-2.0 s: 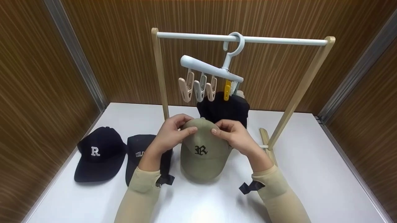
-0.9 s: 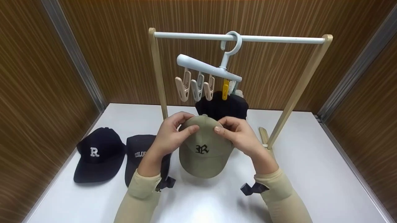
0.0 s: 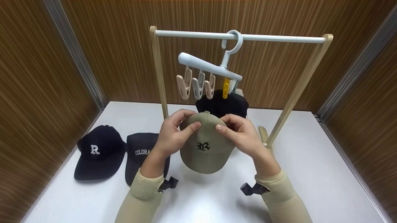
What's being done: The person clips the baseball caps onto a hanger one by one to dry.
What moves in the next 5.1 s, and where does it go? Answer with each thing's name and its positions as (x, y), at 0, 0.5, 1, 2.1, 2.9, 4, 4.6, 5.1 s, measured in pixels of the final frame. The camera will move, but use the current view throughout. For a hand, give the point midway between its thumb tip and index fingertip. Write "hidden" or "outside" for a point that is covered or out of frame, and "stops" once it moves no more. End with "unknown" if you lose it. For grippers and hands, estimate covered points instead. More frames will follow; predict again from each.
khaki baseball cap with black letter: (206, 142) (205, 141) (205, 137) (206, 132) (205, 133) (204, 131) (206, 129) (209, 127)
left hand: (203, 120) (203, 117) (201, 114) (200, 108) stops
right hand: (221, 127) (220, 125) (219, 120) (213, 97) (209, 88) (212, 86) (215, 84) (216, 82)

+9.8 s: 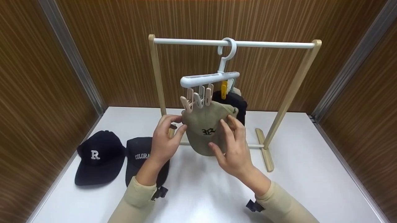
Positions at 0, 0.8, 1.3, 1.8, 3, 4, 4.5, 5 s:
khaki baseball cap with black letter: (208, 127) (208, 125) (207, 122) (201, 114) stops
dark gray COLORADO baseball cap: (141, 161) (141, 161) (141, 161) (141, 161) (141, 161) (141, 161) (155, 163) (151, 160)
left hand: (188, 121) (179, 123) (172, 124) (165, 125) (156, 127) (152, 130) (151, 130) (148, 130)
right hand: (219, 131) (209, 143) (202, 148) (194, 148) (179, 142) (173, 140) (172, 140) (168, 140)

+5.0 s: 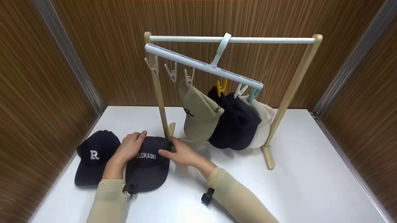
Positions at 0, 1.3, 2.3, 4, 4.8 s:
dark gray COLORADO baseball cap: (149, 163) (151, 165) (153, 167) (158, 171) (159, 172)
left hand: (148, 132) (150, 133) (149, 137) (149, 140) (149, 141)

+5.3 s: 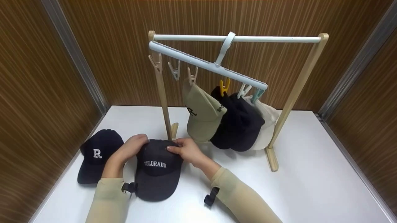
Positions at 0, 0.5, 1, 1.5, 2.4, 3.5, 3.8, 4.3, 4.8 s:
dark gray COLORADO baseball cap: (159, 170) (159, 168) (158, 167) (159, 165) (160, 160) (162, 154) (163, 154) (164, 151) (164, 149)
left hand: (151, 140) (151, 140) (151, 138) (151, 137) (152, 135) (153, 132) (154, 131) (155, 129) (156, 128)
right hand: (171, 146) (171, 147) (171, 145) (171, 144) (172, 140) (174, 137) (174, 136) (175, 134) (175, 133)

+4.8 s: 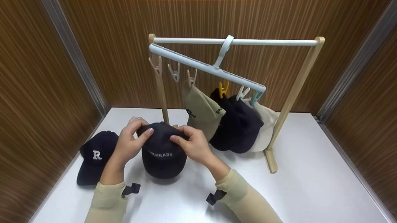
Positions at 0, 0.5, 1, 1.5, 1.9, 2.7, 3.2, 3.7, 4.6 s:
dark gray COLORADO baseball cap: (164, 151) (167, 148) (171, 145) (174, 142) (177, 140) (182, 138) (186, 136) (187, 134) hidden
left hand: (155, 129) (158, 127) (162, 124) (166, 121) (170, 118) (175, 115) (179, 113) (182, 109) unknown
right hand: (174, 134) (177, 132) (181, 129) (185, 127) (189, 124) (194, 120) (199, 118) (201, 115) unknown

